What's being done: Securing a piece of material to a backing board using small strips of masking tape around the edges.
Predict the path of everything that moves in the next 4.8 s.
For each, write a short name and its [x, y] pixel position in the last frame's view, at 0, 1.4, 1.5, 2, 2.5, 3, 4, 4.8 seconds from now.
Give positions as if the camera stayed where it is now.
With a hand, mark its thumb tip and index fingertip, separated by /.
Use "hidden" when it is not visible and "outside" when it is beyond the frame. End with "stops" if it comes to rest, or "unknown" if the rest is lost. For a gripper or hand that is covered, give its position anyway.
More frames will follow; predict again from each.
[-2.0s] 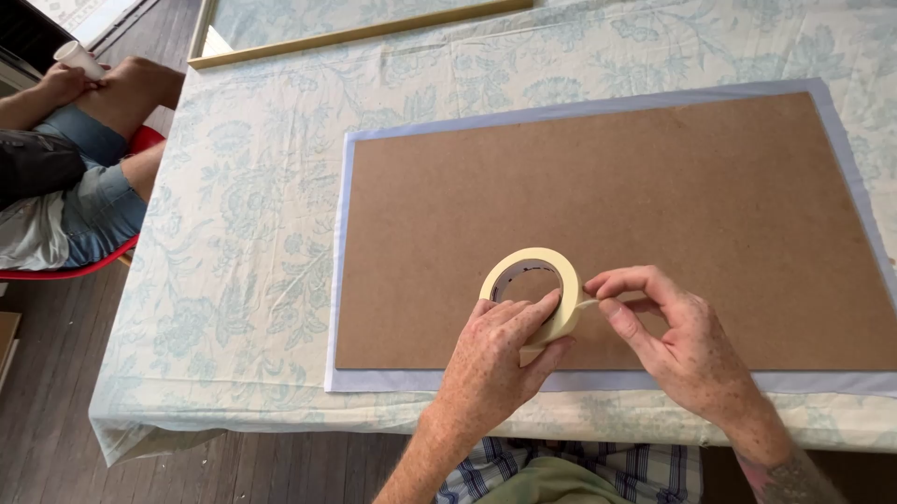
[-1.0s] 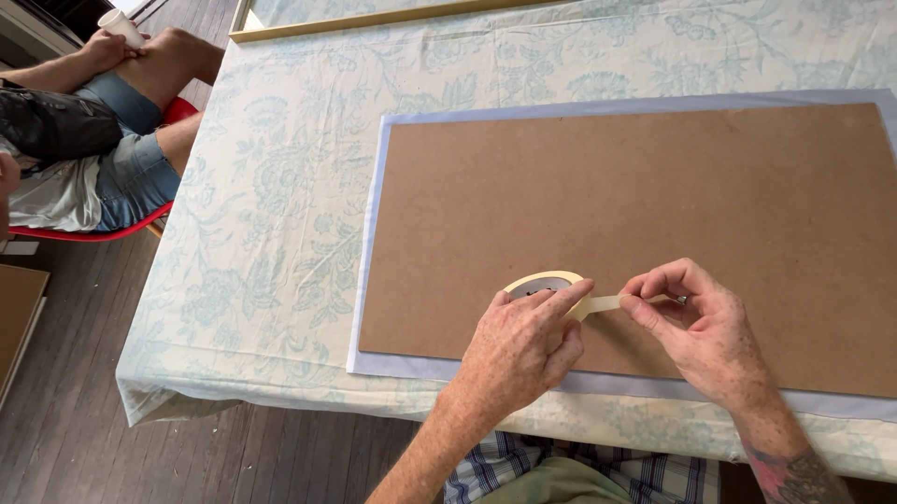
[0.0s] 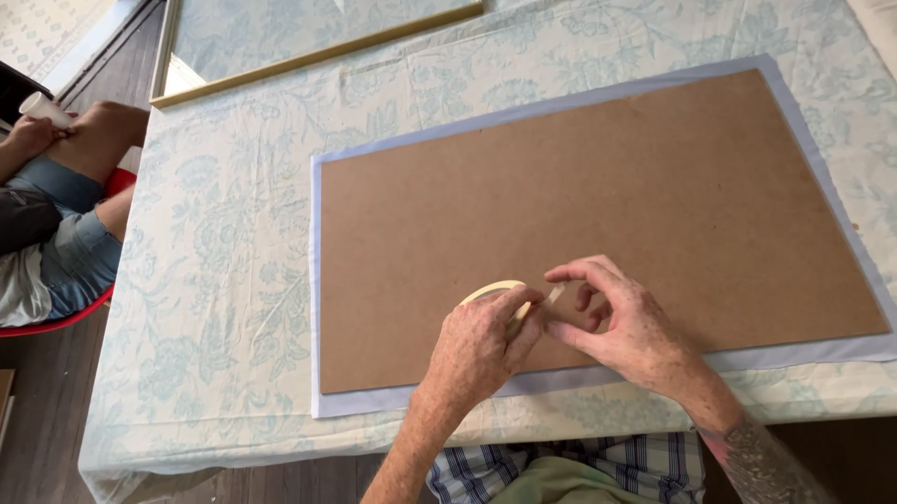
roll of masking tape: [495, 300] [475, 310] [472, 307] [476, 301] [492, 314] [469, 299] [432, 275] [432, 275]
short strip of masking tape: [554, 295] [554, 308] [554, 305] [558, 307] [525, 302] [562, 331] [637, 390] [590, 405]
left hand: [538, 317]/[542, 306] [530, 316]/[530, 312] [529, 314]/[531, 308] [525, 312]/[529, 311] [515, 308]/[521, 309] [510, 303]/[521, 304] [541, 359]/[515, 316] [570, 414]/[575, 409]
right hand: [551, 330]/[549, 276] [545, 315]/[545, 306] [542, 312]/[542, 294] [544, 312]/[543, 298] [531, 305]/[524, 301] [524, 309]/[523, 303] [650, 401]/[640, 390] [611, 420]/[598, 404]

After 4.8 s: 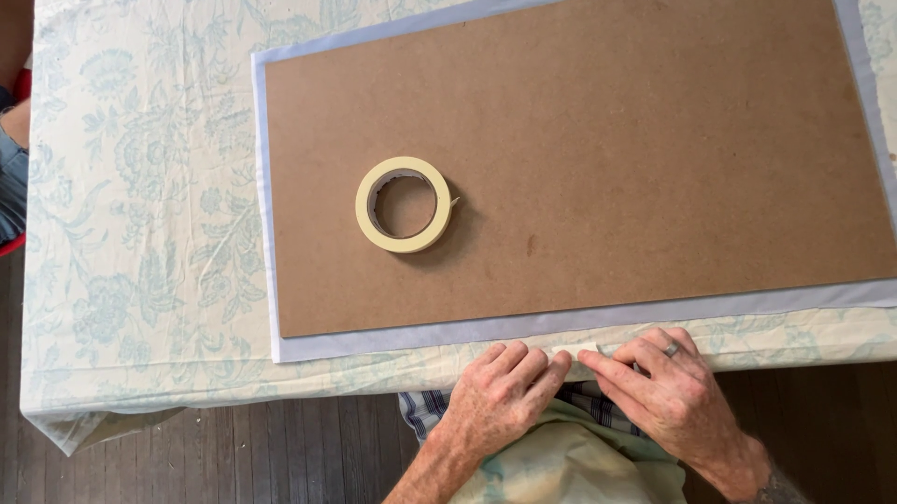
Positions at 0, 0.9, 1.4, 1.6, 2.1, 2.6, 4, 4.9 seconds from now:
short strip of masking tape: [576, 350] [567, 340] [570, 339] [567, 339] [564, 329] [564, 330] [574, 330] [576, 325]
left hand: [554, 360]/[560, 355] [536, 325]/[523, 332] [532, 320]/[526, 329] [540, 320]/[524, 329] [536, 314]/[526, 318] [539, 315]/[526, 321] [536, 341]/[558, 327] [537, 346]/[559, 324]
right hand: [596, 364]/[585, 349] [604, 355]/[584, 343] [602, 357]/[585, 348] [600, 358]/[586, 350] [601, 341]/[581, 331] [602, 342]/[581, 329] [605, 342]/[584, 331] [609, 340]/[581, 321]

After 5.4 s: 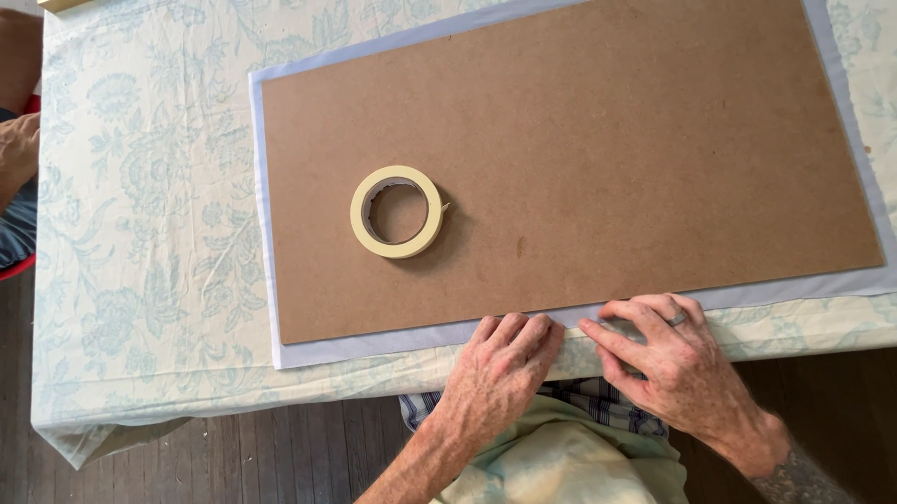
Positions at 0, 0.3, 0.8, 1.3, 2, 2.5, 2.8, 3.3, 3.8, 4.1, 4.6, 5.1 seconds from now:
short strip of masking tape: [572, 326] [570, 323] [569, 315] [565, 294] [561, 288] stops
pale blue fabric sheet with dark underside: [570, 315] [570, 315] [569, 310] [565, 302] [561, 301] stops
left hand: [536, 343]/[553, 328] [550, 338]/[555, 329] [553, 317]/[552, 320] [549, 301]/[555, 295] [547, 290]/[538, 295] [545, 291]/[538, 291] [542, 290]/[538, 291] [541, 286]/[537, 291] [538, 277]/[534, 294] [539, 272]/[533, 287] stops
right hand: [608, 341]/[584, 327] [587, 344]/[580, 319] [586, 321]/[583, 312] [580, 299]/[582, 296] [570, 288]/[593, 295] [571, 287]/[598, 291] [572, 287]/[593, 288] [571, 287]/[598, 287] [567, 284]/[594, 290] [564, 287]/[591, 290] [564, 292]/[591, 289] [557, 293]/[592, 292]

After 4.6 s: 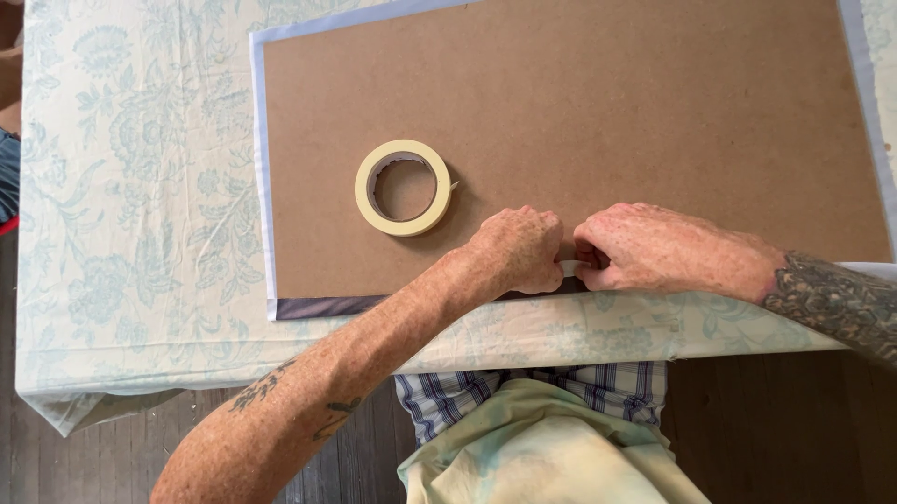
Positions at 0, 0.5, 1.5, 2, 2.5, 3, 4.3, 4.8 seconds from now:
left hand: [550, 258]/[539, 267] [555, 256]/[542, 269] [556, 254]/[541, 265] [553, 262]/[541, 262] [557, 264]/[547, 257] [555, 254]/[545, 247] [553, 261]/[537, 253] [561, 289]/[552, 263]
right hand: [579, 276]/[606, 275] [572, 277]/[608, 277] [573, 270]/[611, 275] [577, 269]/[606, 274] [577, 274]/[599, 278] [580, 275]/[600, 273] [586, 265]/[592, 257] [594, 265]/[593, 263]

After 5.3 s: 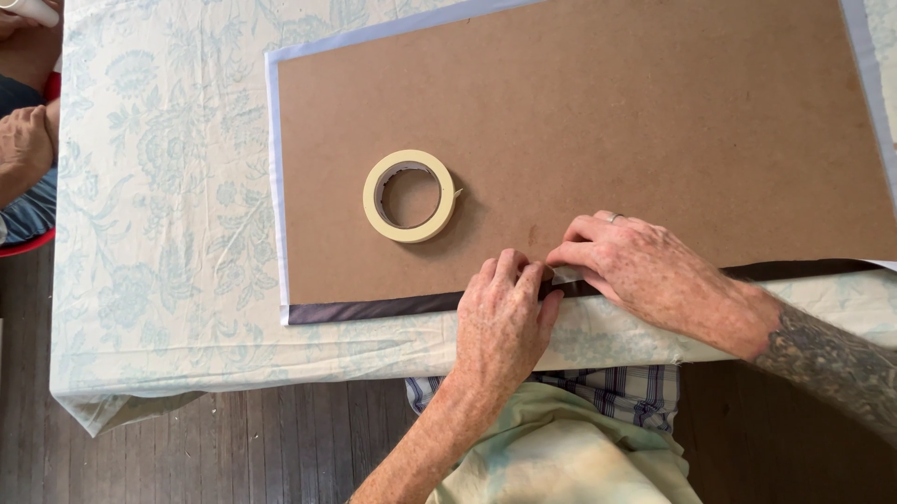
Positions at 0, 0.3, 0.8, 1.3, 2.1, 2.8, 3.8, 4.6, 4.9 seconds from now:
left hand: [553, 297]/[542, 276] [552, 297]/[538, 282] [555, 297]/[535, 281] [554, 297]/[532, 283] [553, 300]/[539, 286] [566, 291]/[559, 277] [558, 287]/[564, 266] [555, 277]/[555, 273] [556, 272]/[551, 275]
right hand: [580, 273]/[569, 269] [570, 274]/[569, 272] [579, 268]/[559, 268] [575, 272]/[567, 277] [572, 280]/[560, 281] [601, 271]/[588, 256] [583, 275]/[587, 270] [580, 275]/[578, 273] [580, 275]/[578, 271]

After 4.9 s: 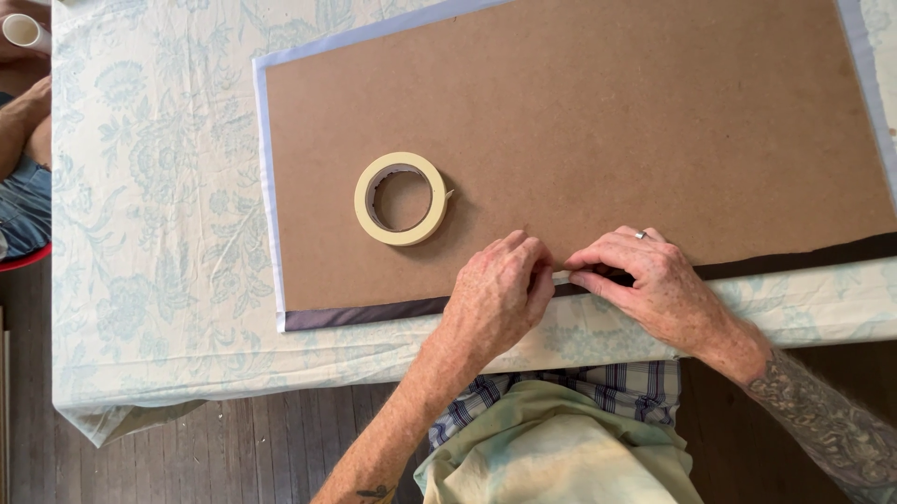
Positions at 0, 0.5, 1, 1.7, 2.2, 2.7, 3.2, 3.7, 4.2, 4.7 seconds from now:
left hand: [548, 272]/[544, 275] [551, 275]/[540, 278] [552, 272]/[536, 277] [545, 280]/[538, 282] [548, 276]/[534, 281] [544, 257]/[541, 268] [544, 258]/[538, 265] [545, 264]/[555, 256] [554, 258]/[543, 250] [543, 284]/[528, 275]
right hand: [572, 274]/[571, 270] [579, 280]/[581, 275] [572, 274]/[595, 276] [572, 277]/[593, 280] [573, 278]/[596, 280] [575, 277]/[597, 282] [565, 276]/[590, 281] [561, 276]/[582, 278] [565, 282]/[595, 277] [573, 280]/[600, 274]

